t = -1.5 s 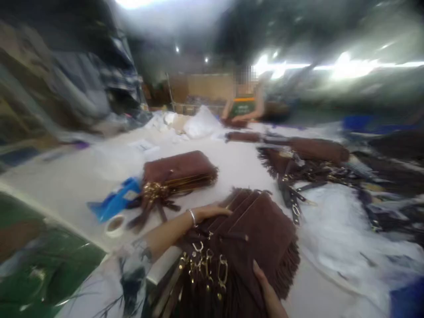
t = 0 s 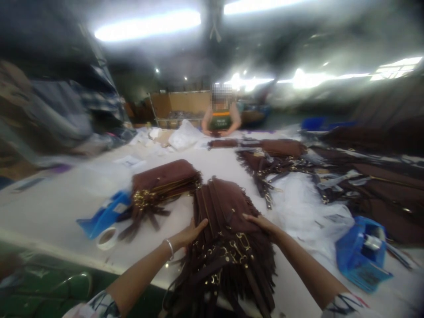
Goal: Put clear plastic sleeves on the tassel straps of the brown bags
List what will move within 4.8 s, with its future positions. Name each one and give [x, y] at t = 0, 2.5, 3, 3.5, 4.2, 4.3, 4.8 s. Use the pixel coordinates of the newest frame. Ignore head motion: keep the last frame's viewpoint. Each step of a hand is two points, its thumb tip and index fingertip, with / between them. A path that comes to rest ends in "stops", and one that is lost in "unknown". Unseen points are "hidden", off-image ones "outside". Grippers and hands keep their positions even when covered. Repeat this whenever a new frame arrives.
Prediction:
stack of brown fringed bags: [225, 228] hidden [227, 218] [221, 226] [225, 218] stops

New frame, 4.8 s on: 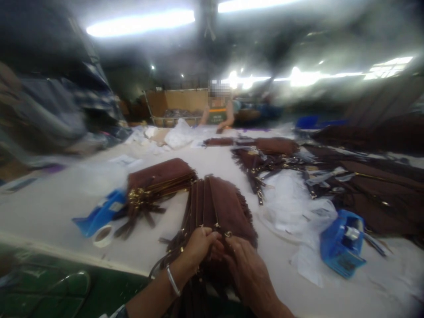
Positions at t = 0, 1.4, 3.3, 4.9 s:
stack of brown fringed bags: [219, 215] [215, 214] [211, 210] [216, 216]
left hand: [222, 234]/[222, 239] [195, 213]/[190, 215] [197, 215]/[193, 207] [219, 248]/[212, 245]
right hand: [230, 256]/[224, 239] [222, 200]/[228, 196] [216, 205]/[225, 196] [346, 299]/[334, 281]

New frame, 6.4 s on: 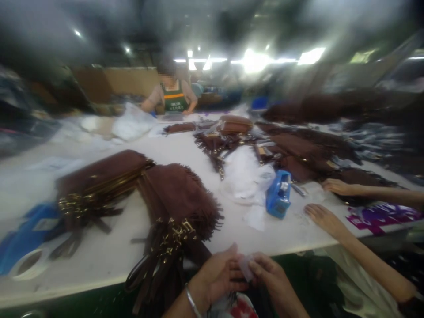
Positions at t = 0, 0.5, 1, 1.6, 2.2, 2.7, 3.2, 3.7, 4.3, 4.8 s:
clear plastic sleeve: [246, 268] [219, 271] [183, 281] [166, 291] outside outside [104, 315] [155, 292] [156, 275] [160, 273]
left hand: [236, 246]/[248, 263] [213, 284]/[217, 274] [183, 265]/[180, 276] [163, 277]/[158, 288] outside outside [98, 309]/[110, 304] [151, 282]/[151, 292] [148, 275]/[150, 280] [153, 270]/[156, 277]
right hand: [251, 263]/[252, 271] [227, 255]/[227, 258] [193, 265]/[194, 263] [167, 269]/[181, 274] [18, 289]/[3, 271] outside/[8, 276] [107, 296]/[113, 300] [168, 243]/[171, 242] [162, 239]/[170, 248] [161, 238]/[167, 245]

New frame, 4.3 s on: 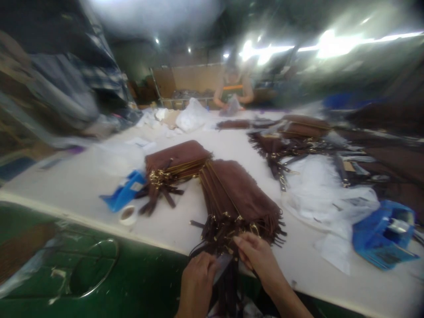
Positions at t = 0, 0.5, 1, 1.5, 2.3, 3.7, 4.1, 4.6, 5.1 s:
clear plastic sleeve: [222, 267] [228, 267] [225, 271] [230, 265] [234, 275] [235, 276] [238, 275] [245, 271] [245, 269]
left hand: [215, 263]/[216, 268] [221, 261]/[223, 268] [220, 265]/[218, 274] [222, 261]/[223, 268] [233, 262]/[231, 270] [234, 263]/[231, 270] [237, 262]/[234, 270] [244, 255]/[240, 265] [243, 255]/[241, 262]
right hand: [235, 236]/[241, 248] [237, 235]/[238, 244] [235, 237]/[231, 237] [238, 235]/[236, 241] [237, 238]/[240, 243] [237, 239]/[239, 242] [237, 240]/[241, 244] [246, 239]/[244, 242] [252, 249]/[253, 259]

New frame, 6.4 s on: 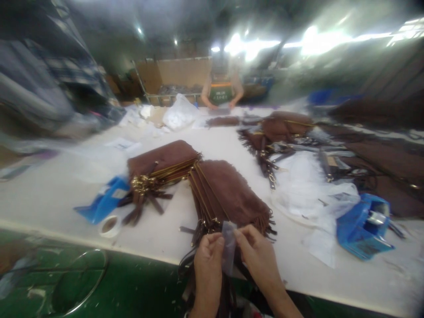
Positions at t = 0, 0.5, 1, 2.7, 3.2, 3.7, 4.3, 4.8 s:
clear plastic sleeve: [229, 248] [230, 244] [232, 238] hidden hidden [229, 249] [228, 253] [230, 248]
piece of clear tape: hidden hidden hidden hidden [397, 244] [342, 242] [230, 232] hidden
left hand: [222, 237]/[221, 237] [231, 224]/[226, 226] [234, 226]/[228, 227] unknown
right hand: [236, 230]/[237, 241] [235, 226]/[236, 231] [251, 238]/[243, 230] outside/[423, 262] [406, 244]/[393, 248] [327, 244]/[324, 243] [237, 232]/[235, 241] [239, 230]/[237, 239]

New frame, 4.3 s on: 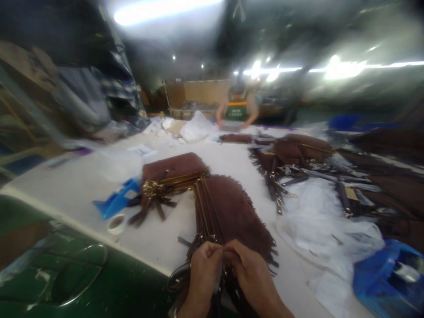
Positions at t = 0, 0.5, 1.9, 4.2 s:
clear plastic sleeve: [219, 272] [222, 268] [223, 270] [228, 287]
right hand: [231, 252]/[227, 261] [234, 251]/[230, 260] [232, 254]/[230, 257] [235, 261]/[235, 265]

